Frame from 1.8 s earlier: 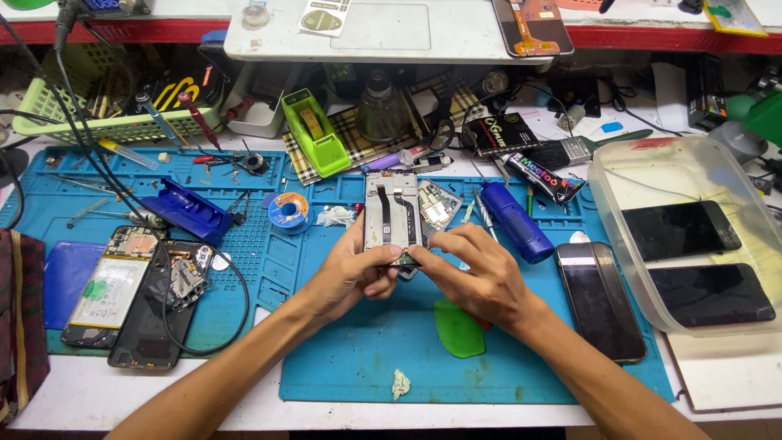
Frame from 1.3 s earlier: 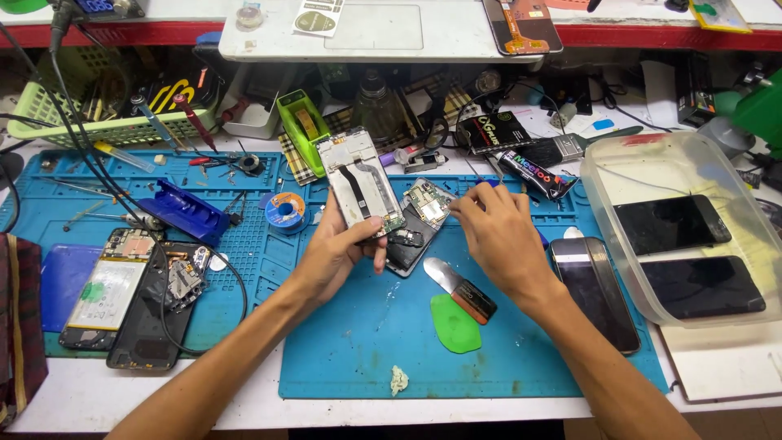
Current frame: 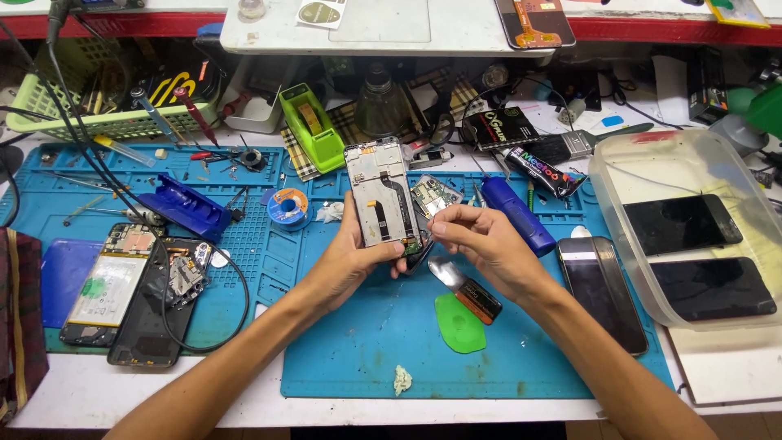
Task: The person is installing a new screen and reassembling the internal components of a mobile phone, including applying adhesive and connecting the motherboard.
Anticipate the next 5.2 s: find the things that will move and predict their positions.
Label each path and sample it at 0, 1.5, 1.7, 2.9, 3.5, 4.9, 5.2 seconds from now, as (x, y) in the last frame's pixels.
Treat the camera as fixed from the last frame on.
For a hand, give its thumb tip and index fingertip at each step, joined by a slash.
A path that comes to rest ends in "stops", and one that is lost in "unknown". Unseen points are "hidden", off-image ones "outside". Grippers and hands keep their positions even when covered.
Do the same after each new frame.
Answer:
right hand: (432, 229)/(428, 227) (415, 231)/(415, 230) (417, 232)/(417, 231) (414, 239)/(414, 237) stops

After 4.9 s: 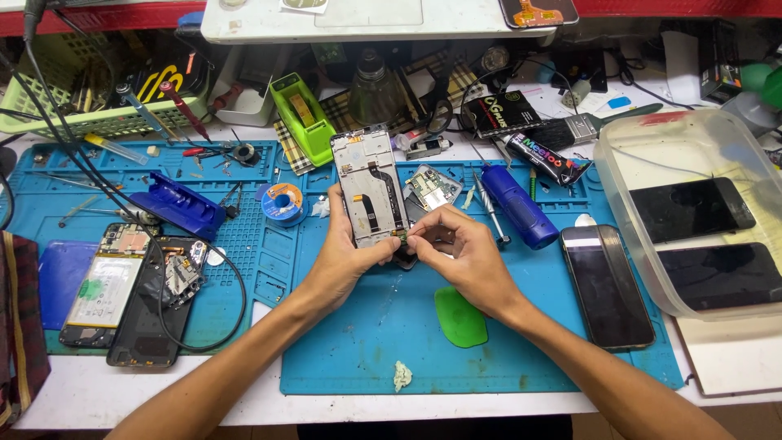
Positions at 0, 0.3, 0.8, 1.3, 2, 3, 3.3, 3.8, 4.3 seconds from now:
phone screen assembly with silver frame: (370, 188) (370, 188) (369, 188) (370, 189) (370, 189) (371, 187) (376, 191) (378, 192) (389, 199)
left hand: (402, 242)/(367, 185) (403, 242)/(368, 184) (402, 243)/(367, 185) (402, 244)/(368, 185) (394, 245)/(361, 183) (399, 240)/(367, 190) (402, 243)/(371, 192) (412, 242)/(378, 190) (410, 253)/(384, 198)
right hand: (412, 239)/(411, 236) (411, 239)/(410, 235) (412, 239)/(411, 236) (411, 240)/(410, 236) (405, 250)/(407, 232) (419, 223)/(409, 221) (420, 225)/(411, 218) (418, 232)/(422, 198) (417, 226)/(414, 212)

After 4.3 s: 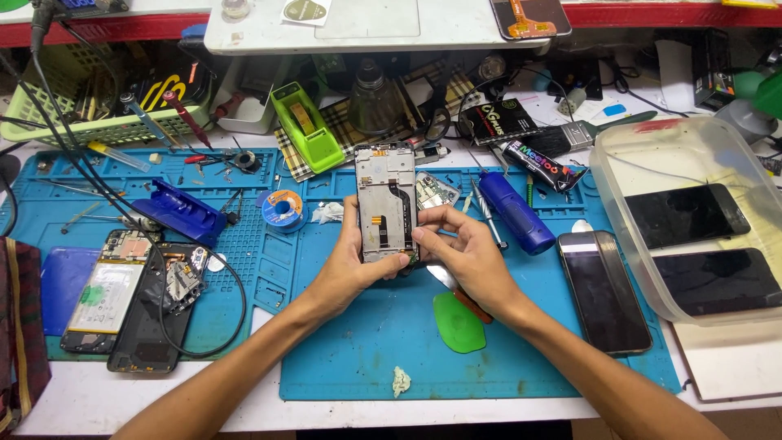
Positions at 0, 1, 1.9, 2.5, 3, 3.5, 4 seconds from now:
phone screen assembly with silver frame: (387, 205) (384, 204) (400, 211) (336, 164) (348, 173) (343, 173) (353, 183)
small black speaker module: hidden hidden hidden (400, 235) (403, 234) (390, 258) (440, 203)
left hand: (408, 259)/(382, 205) (409, 258)/(383, 203) (417, 266)/(396, 206) (367, 210)/(333, 166) (359, 216)/(340, 165) (343, 227)/(336, 168) (349, 234)/(346, 177)
right hand: (415, 232)/(412, 218) (416, 246)/(403, 226) (422, 241)/(426, 247) (428, 220)/(423, 214) (425, 235)/(424, 234) (415, 255)/(408, 252) (446, 214)/(432, 197)

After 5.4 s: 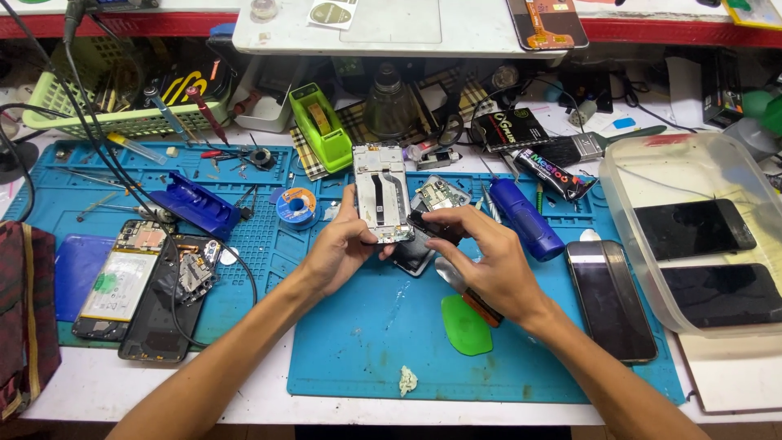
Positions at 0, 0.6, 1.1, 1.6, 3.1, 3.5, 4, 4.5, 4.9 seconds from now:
phone screen assembly with silver frame: (382, 193) (394, 202) (398, 204) (399, 205) (434, 219) (421, 219) (358, 182) (371, 191) (363, 185)
small black speaker module: (429, 225) (405, 239) (395, 247) (394, 248) (418, 253) (404, 259) (362, 228) (377, 234) (369, 228)
black phone battery: (413, 248) (413, 248) (413, 248) (413, 248) (413, 248) (413, 248) (413, 248) (419, 241) (423, 227)
left hand: (374, 240)/(377, 188) (383, 253)/(391, 197) (375, 258)/(391, 199) (380, 252)/(393, 196) (405, 241)/(425, 234) (393, 205)/(414, 195) (343, 185)/(342, 169) (357, 207)/(356, 178) (354, 198)/(348, 174)
right hand: (429, 238)/(423, 217) (427, 249)/(414, 232) (414, 255)/(401, 241) (413, 256)/(403, 246) (444, 243)/(434, 250) (438, 250)/(420, 261) (415, 256)/(438, 224) (405, 274)/(426, 218) (424, 239)/(430, 205)

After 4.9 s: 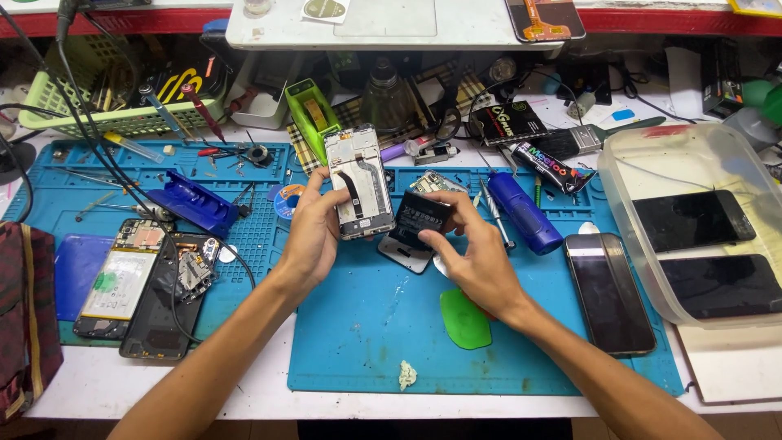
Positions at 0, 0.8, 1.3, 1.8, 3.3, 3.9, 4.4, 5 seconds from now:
phone screen assembly with silver frame: (359, 182) (371, 194) (381, 203) (390, 249) (393, 253) stops
small black speaker module: (367, 225) (376, 233) (381, 245) (379, 298) stops
black phone battery: (418, 222) (431, 284) (433, 308) stops
phone motherboard: (436, 187) (436, 187) (436, 187) (439, 198) (410, 216) stops
left hand: (351, 195)/(345, 171) (365, 207)/(357, 178) (373, 213)/(369, 187) (403, 234)/(406, 217) (411, 234)/(400, 198) (393, 220)/(390, 200) (382, 215)/(393, 203) (391, 216)/(401, 208)
right hand: (422, 235)/(426, 200) (429, 258)/(424, 255) (423, 237)/(427, 241) (436, 219)/(451, 194) (433, 213)/(428, 201) (427, 219)/(424, 201) (423, 221)/(421, 198) (426, 225)/(421, 200)

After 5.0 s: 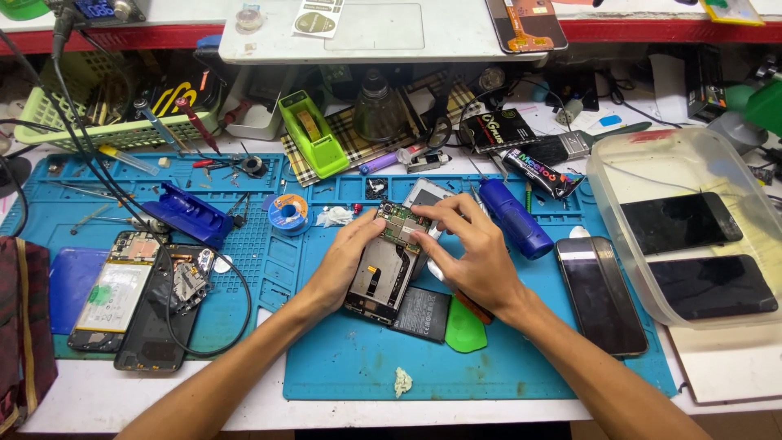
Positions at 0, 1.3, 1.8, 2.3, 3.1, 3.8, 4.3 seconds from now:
phone screen assembly with silver frame: (387, 263) (391, 276) (400, 265) (398, 268) (408, 251) (405, 257) (402, 263)
small black speaker module: (370, 308) (370, 323) (388, 315) (385, 318) (393, 300) (388, 302) (386, 310)
phone motherboard: (403, 225) (410, 238) (410, 225) (408, 228) (422, 214) (418, 220) (414, 226)
left hand: (382, 224)/(393, 216) (393, 233)/(419, 227) (396, 229)/(413, 206) (398, 234)/(413, 205) (402, 255)/(415, 207) (411, 234)/(411, 235) (415, 239)/(413, 238)
right hand: (417, 233)/(411, 208) (417, 227)/(414, 240) (408, 238)/(403, 232) (406, 242)/(399, 228) (410, 228)/(411, 214) (409, 234)/(410, 225) (407, 240)/(411, 234)

